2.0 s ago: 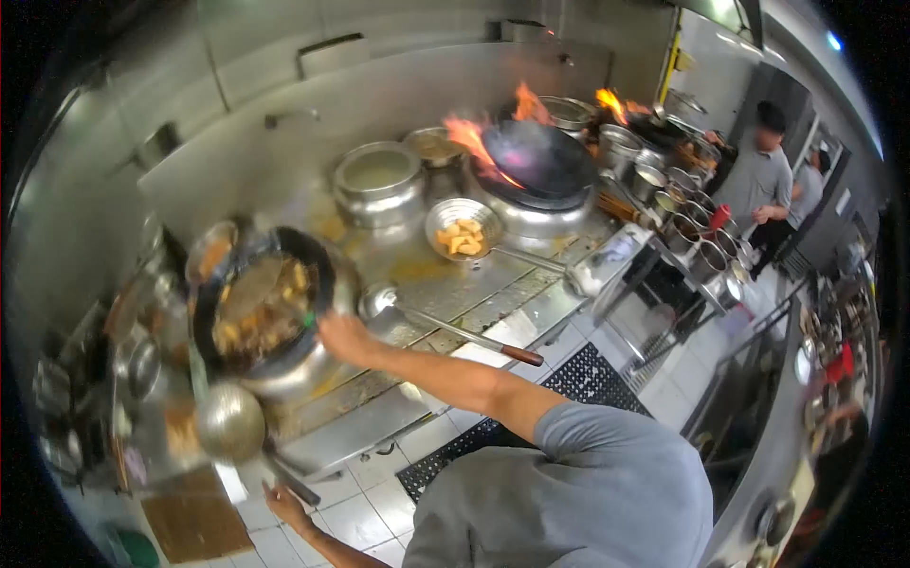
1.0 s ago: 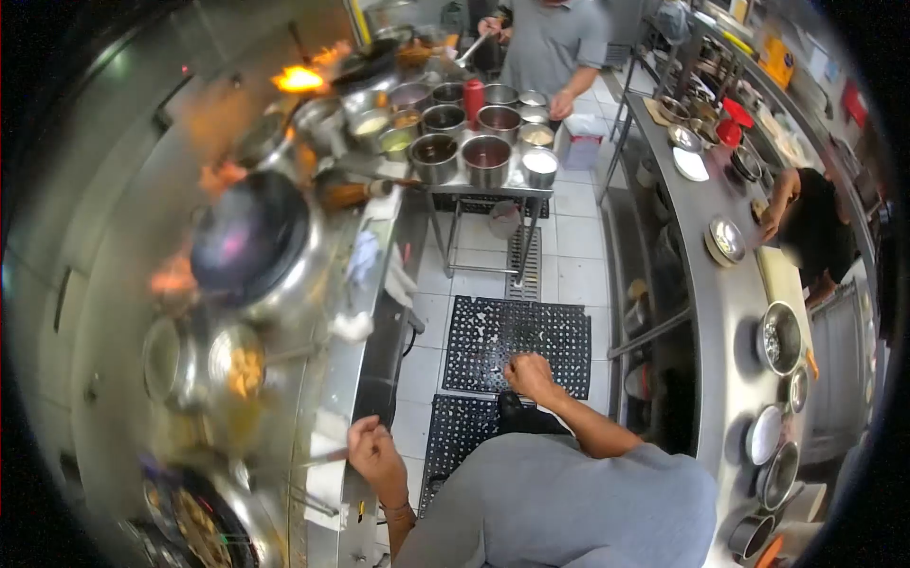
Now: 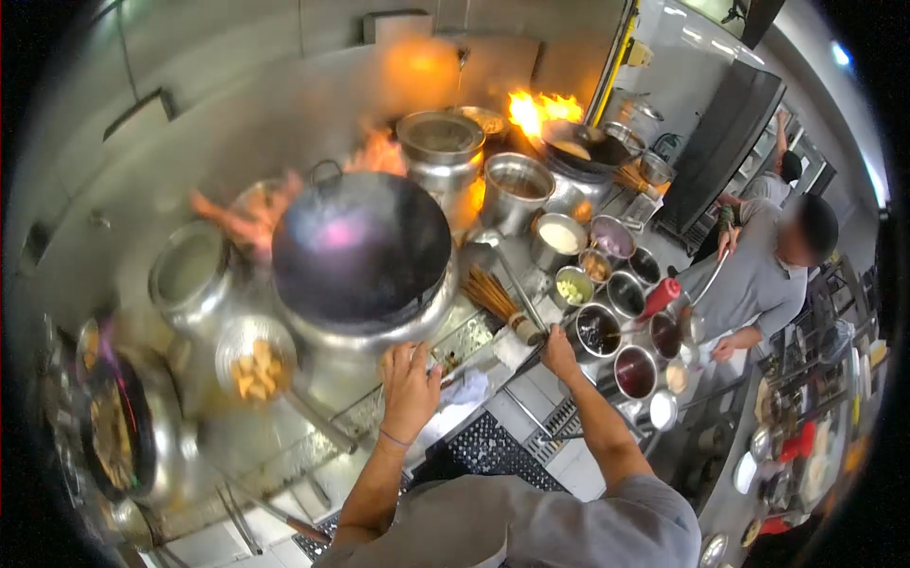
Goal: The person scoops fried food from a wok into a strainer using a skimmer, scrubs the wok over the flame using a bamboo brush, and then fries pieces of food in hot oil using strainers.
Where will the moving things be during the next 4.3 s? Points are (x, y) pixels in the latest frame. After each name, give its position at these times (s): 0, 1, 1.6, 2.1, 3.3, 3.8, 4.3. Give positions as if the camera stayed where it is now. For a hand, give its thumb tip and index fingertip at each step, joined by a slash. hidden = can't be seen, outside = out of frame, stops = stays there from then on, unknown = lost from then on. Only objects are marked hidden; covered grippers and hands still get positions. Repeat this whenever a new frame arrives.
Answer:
long steel ladle: (486, 237) (454, 207) (444, 110) (426, 203) (425, 126) (413, 227) (471, 205)
left hand: (438, 371)/(428, 347) (429, 307)/(422, 312) (424, 307)/(418, 317) (413, 311)/(406, 319) (412, 309)/(404, 319) (430, 303)/(420, 312) (426, 338)/(414, 311)
right hand: (548, 346)/(553, 326) (465, 170)/(463, 171) (546, 111)/(533, 110) (566, 218)/(561, 225) (535, 116)/(507, 131) (536, 277)/(525, 274) (554, 354)/(554, 332)

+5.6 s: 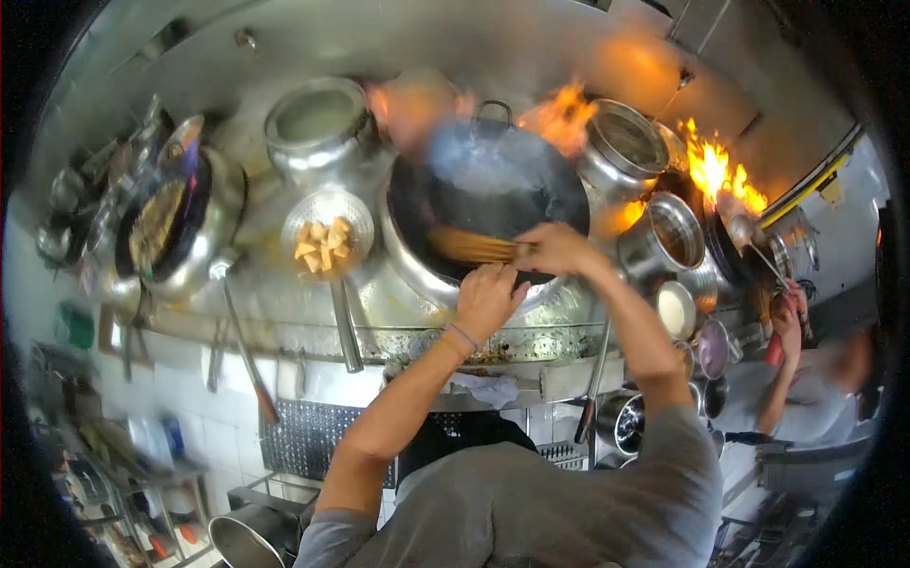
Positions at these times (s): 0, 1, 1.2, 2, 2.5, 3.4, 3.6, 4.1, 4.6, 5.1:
empty black wok: (489, 202) (487, 200) (487, 200) (487, 200) (487, 200) (475, 227) (471, 232) (446, 205) (418, 161) (407, 155)
bamboo wok brush: (481, 248) (448, 205) (465, 182) (517, 187) (549, 168) (620, 272) (580, 337) (568, 336) stops
perforated strainer with fried pieces: (327, 233) (327, 234) (328, 233) (312, 255) stops
left hand: (527, 284)/(509, 285) (352, 333)/(332, 307) (353, 331)/(330, 308) (457, 350)/(465, 330) (527, 280)/(512, 280) (503, 332)/(492, 322) (497, 341)/(482, 329) (459, 288)/(435, 285) (387, 189)/(379, 209) (387, 173)/(386, 201)
right hand: (520, 268)/(523, 256) (466, 237)/(475, 214) (472, 215)/(484, 196) (520, 218)/(528, 207) (547, 201)/(561, 195) (616, 312)/(637, 293) (572, 356)/(591, 348) (559, 364)/(585, 351) stops

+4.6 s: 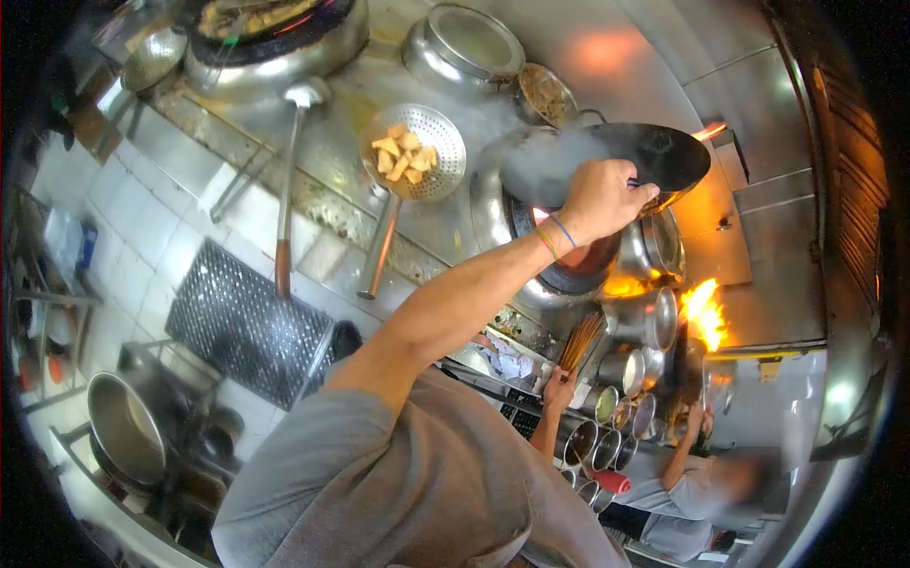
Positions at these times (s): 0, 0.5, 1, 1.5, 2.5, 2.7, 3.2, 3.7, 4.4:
empty black wok: (604, 166) (591, 153) (580, 222) (588, 215) stops
bamboo wok brush: (577, 349) (577, 347) (660, 341) (582, 225) (608, 223) (568, 213) (572, 220) (662, 280) (576, 344)
left hand: (656, 195)/(625, 194) (648, 181)/(620, 189) (599, 321)/(587, 316) (589, 303)/(586, 296) (590, 301)/(581, 299) (589, 301)/(582, 300) (588, 302)/(578, 299) (590, 300)/(580, 297) (579, 300)/(576, 287)
right hand: (557, 368)/(578, 366) (556, 368)/(579, 366) (646, 368)/(647, 353) (601, 252)/(602, 245) (604, 262)/(604, 251) (581, 247)/(584, 238) (585, 256)/(588, 258) (659, 303)/(658, 306) (571, 389)/(578, 387)

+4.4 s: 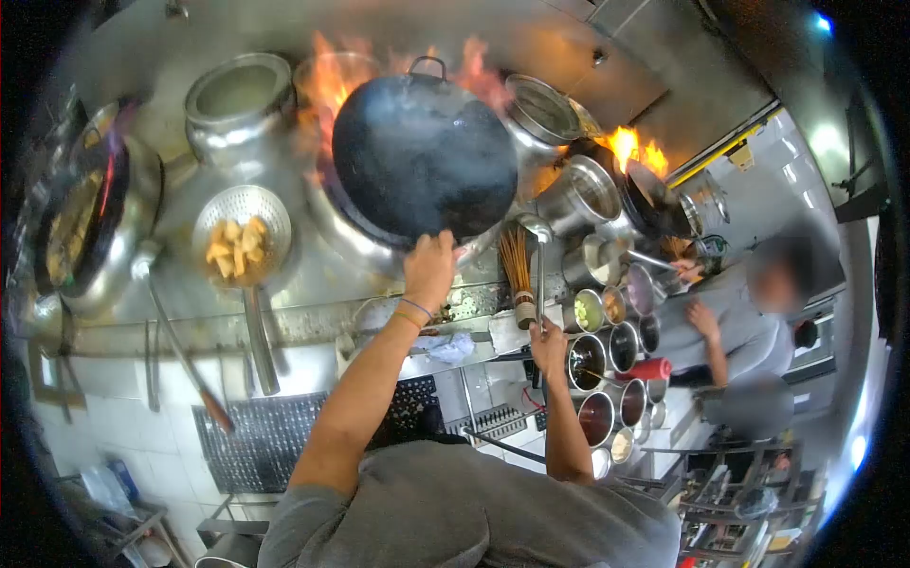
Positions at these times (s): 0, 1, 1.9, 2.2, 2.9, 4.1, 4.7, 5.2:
empty black wok: (424, 159) (428, 162) (428, 162) (428, 162) (447, 180) (415, 152) (428, 163) (420, 163)
long steel ladle: (533, 231) (533, 231) (533, 231) (533, 231) (533, 231) (537, 229) (621, 187) (614, 180)
left hand: (462, 252)/(449, 242) (477, 359)/(480, 365) (507, 402)/(498, 406) (507, 254)/(500, 259) (510, 246)/(483, 246) (469, 238)/(456, 249) (474, 237)/(458, 246) (414, 296)/(420, 286)
right hand: (533, 327)/(541, 318) (551, 420)/(551, 412) (550, 414)/(547, 411) (556, 381)/(553, 372) (563, 431)/(560, 423) (527, 351)/(538, 346) (550, 355)/(551, 358) (611, 237)/(610, 241)

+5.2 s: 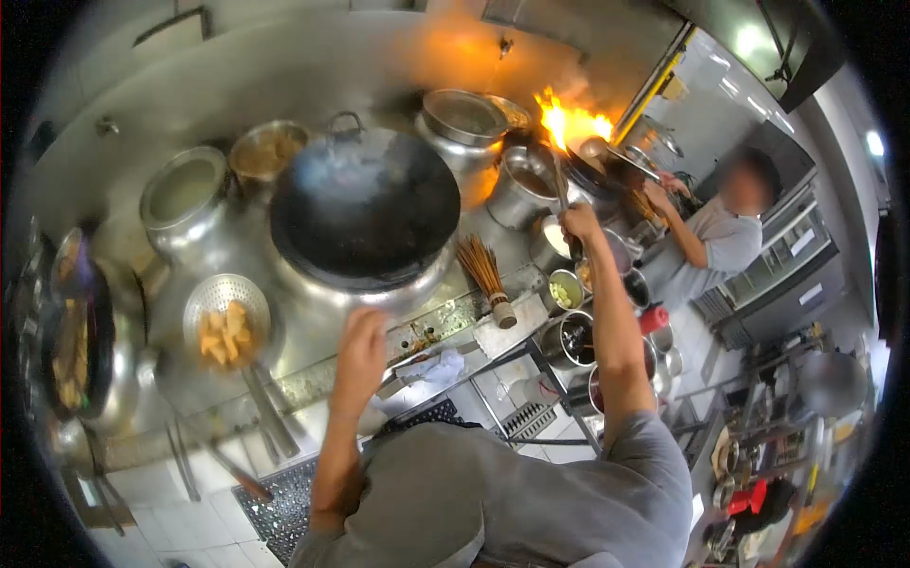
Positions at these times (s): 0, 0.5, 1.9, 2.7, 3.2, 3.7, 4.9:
long steel ladle: (547, 159) (503, 147) (366, 222) (513, 263) (423, 399) hidden hidden
green-handled mesh skimmer: (70, 348) (70, 348) (70, 348) (70, 348) (70, 348) (66, 347) (62, 270)
left hand: (382, 330)/(385, 320) (239, 455)/(239, 451) (355, 405)/(355, 396) (404, 487)/(402, 480) outside outside (136, 556)/(134, 552)
right hand: (560, 214)/(561, 218) (554, 250)/(551, 227) (487, 306)/(478, 283) (533, 356)/(537, 338) (273, 467)/(265, 455) (96, 435)/(84, 408) (83, 387)/(86, 377)

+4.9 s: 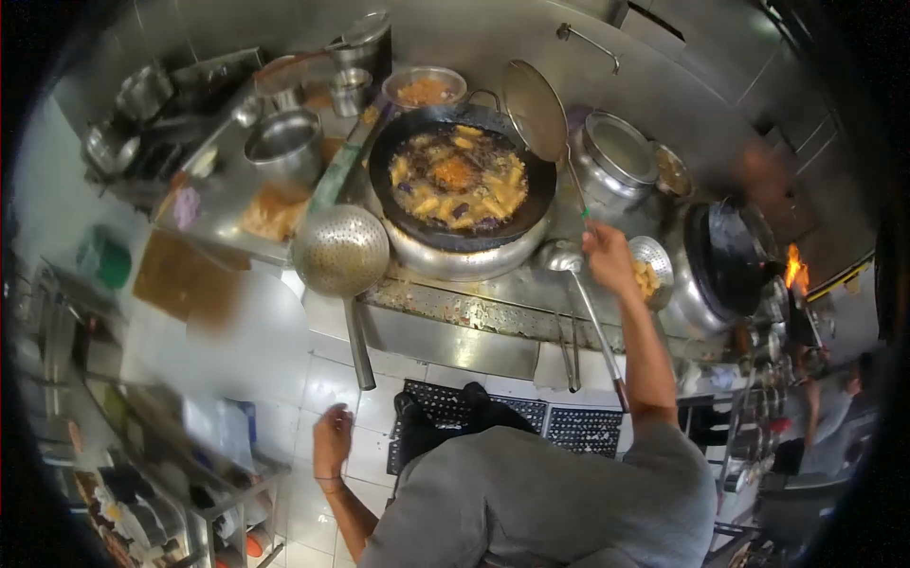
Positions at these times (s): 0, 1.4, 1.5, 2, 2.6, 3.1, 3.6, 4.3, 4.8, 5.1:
green-handled mesh skimmer: (536, 111) (505, 136) (492, 143) (481, 176) (492, 145) (503, 127) (467, 146) (448, 170) (419, 141) (418, 146)
left hand: (349, 417)/(345, 410) (384, 468)/(382, 465) (383, 478)/(380, 475) (369, 445)/(371, 442) (388, 472)/(382, 469) (383, 466)/(380, 464) (354, 435)/(359, 434) (362, 360)/(370, 359) (372, 349)/(375, 348) (377, 370)/(372, 364)
right hand: (586, 239)/(584, 232) (568, 263)/(564, 256) (565, 251)/(562, 251) (552, 268)/(539, 255) (542, 270)/(537, 274) (581, 291)/(574, 277) (559, 275)/(552, 265) (576, 294)/(564, 279) (507, 267)/(501, 271) (510, 290)/(497, 279)

